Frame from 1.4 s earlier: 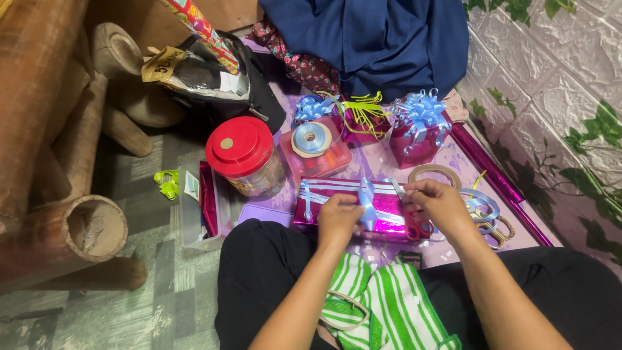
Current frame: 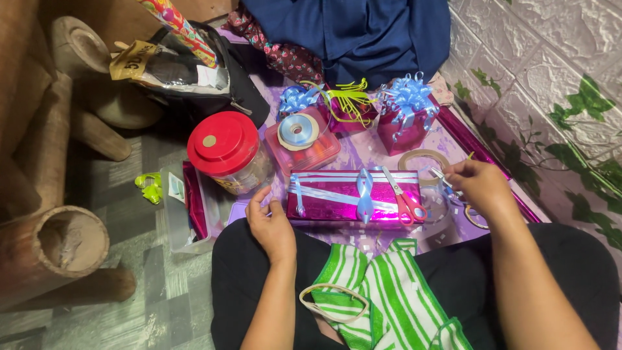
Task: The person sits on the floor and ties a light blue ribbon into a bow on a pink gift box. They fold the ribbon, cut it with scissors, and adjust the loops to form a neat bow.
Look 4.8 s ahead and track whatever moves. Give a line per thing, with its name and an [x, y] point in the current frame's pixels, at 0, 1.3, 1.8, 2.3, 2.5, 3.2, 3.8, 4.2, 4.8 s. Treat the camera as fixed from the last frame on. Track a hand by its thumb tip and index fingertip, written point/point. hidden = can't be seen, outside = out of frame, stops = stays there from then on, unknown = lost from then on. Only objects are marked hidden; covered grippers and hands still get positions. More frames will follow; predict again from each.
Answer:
light blue ribbon strip: [453, 192] [409, 203] [417, 214] [393, 204] [389, 211] [400, 218] [356, 213] [362, 208] [383, 204]
left hand: [274, 200]/[268, 189] [372, 191]/[366, 165] [385, 200]/[386, 178] [359, 216]/[364, 210] [363, 217]/[368, 216] [371, 230]/[380, 217] [343, 221]/[354, 229] [352, 231]/[357, 240] [328, 228]/[343, 227]
right hand: [448, 178]/[446, 175] [439, 182]/[429, 176] [419, 195]/[409, 193] [408, 183]/[400, 177] [398, 192]/[387, 179] [411, 181]/[405, 168] [403, 185]/[398, 196] [374, 225]/[358, 236] [369, 217]/[364, 222]

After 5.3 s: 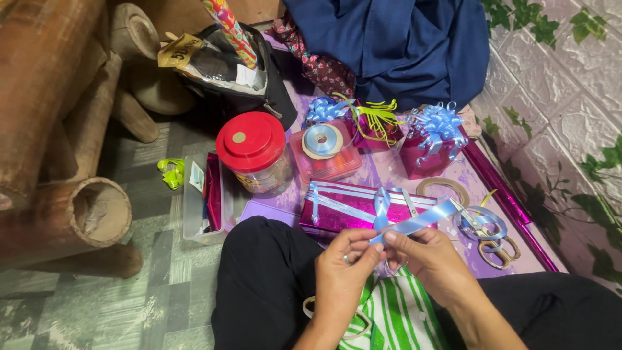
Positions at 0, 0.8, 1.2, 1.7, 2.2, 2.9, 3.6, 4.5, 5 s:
light blue ribbon strip: [420, 221] [424, 222] [414, 221] [394, 228] [403, 230] [391, 235] [370, 236] [394, 241] [401, 252]
left hand: [378, 246]/[376, 233] [380, 246]/[376, 233] [370, 243]/[367, 235] [358, 244]/[357, 235] [370, 247]/[369, 238] [371, 259]/[379, 243] [371, 241]/[371, 226] [377, 256]/[375, 246] [381, 264]/[383, 258]
right hand: [392, 236]/[382, 236] [395, 237]/[390, 228] [406, 226]/[399, 227] [441, 208]/[434, 211] [447, 207]/[446, 211] [416, 217]/[416, 216] [381, 244]/[377, 231] [410, 254]/[401, 209] [420, 249]/[409, 235]

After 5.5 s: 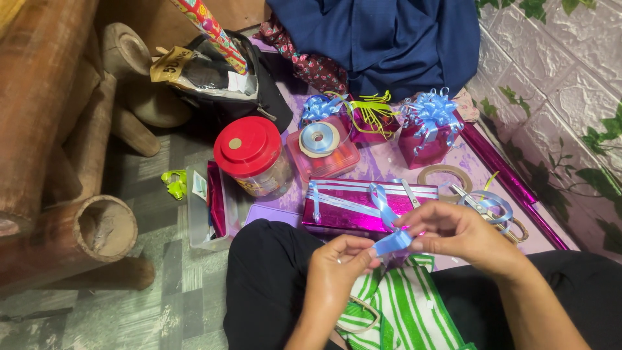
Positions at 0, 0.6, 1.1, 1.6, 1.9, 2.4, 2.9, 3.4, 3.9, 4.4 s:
light blue ribbon strip: [392, 243] [386, 244] [389, 241] [383, 241] [373, 249] [378, 249] [381, 246] [365, 253] [383, 238] [378, 231]
left hand: [373, 250]/[375, 244] [372, 253]/[373, 243] [369, 255]/[371, 244] [368, 256]/[366, 248] [366, 254]/[359, 233] [377, 247]/[378, 240] [376, 245]/[378, 240] [379, 246]/[378, 236] [375, 247]/[375, 235] [368, 241]/[366, 239]
right hand: [416, 246]/[402, 226] [398, 243]/[392, 237] [404, 238]/[401, 230] [397, 235]/[399, 233] [390, 246]/[399, 246] [383, 246]/[386, 246] [390, 247]/[379, 235] [383, 241]/[386, 242] [395, 231]/[401, 231] [392, 230]/[388, 222]

